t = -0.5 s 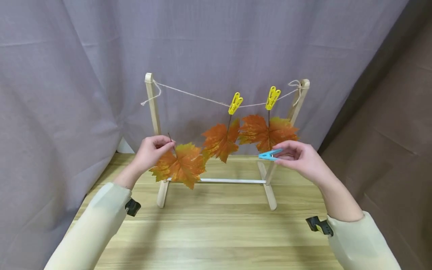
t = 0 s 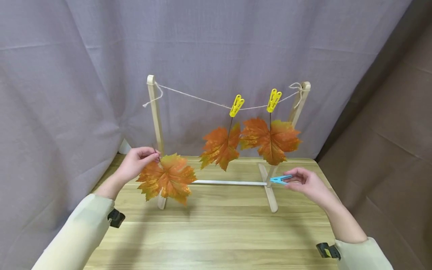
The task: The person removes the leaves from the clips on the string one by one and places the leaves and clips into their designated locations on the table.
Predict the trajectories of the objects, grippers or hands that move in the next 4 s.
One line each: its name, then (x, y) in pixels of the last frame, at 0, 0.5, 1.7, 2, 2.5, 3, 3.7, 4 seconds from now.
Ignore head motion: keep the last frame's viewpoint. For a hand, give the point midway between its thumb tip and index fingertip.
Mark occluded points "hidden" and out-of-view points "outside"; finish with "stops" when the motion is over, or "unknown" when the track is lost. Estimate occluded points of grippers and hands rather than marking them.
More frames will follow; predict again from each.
orange maple leaf: (167, 178) (136, 197) (146, 233) stops
blue clothespin: (281, 179) (285, 197) (284, 225) stops
left hand: (168, 157) (155, 175) (174, 210) (175, 211) (176, 205) (179, 179) (198, 146) (204, 138)
right hand: (290, 180) (295, 200) (293, 226) (292, 227) (296, 219) (297, 184) (270, 132) (260, 114)

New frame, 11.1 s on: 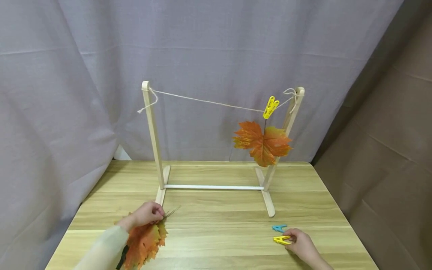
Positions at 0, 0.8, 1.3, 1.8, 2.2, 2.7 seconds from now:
left hand: (172, 216) (172, 209) (187, 183) (203, 163) (212, 154) (225, 139)
right hand: (291, 241) (294, 235) (303, 195) (305, 164) (305, 140) (298, 109)

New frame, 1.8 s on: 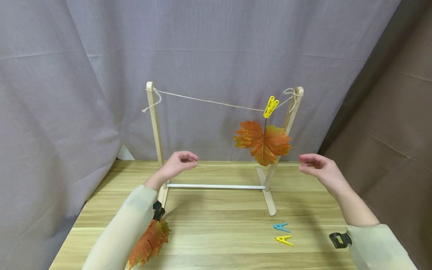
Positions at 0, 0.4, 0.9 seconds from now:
left hand: (205, 162) (214, 153) (226, 139)
right hand: (305, 163) (304, 139) (297, 109)

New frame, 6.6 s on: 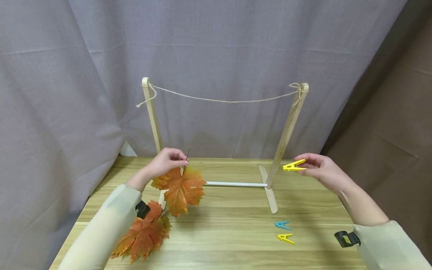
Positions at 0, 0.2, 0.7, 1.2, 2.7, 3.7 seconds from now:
orange maple leaf: (180, 188) (172, 192) (153, 211) (140, 220) (145, 231) (140, 228)
yellow clothespin: (294, 166) (293, 175) (296, 191) (299, 202) (300, 222) (300, 223)
left hand: (195, 163) (189, 168) (176, 183) (165, 196) (168, 203) (154, 167)
right hand: (302, 167) (301, 175) (304, 190) (309, 202) (312, 221) (320, 180)

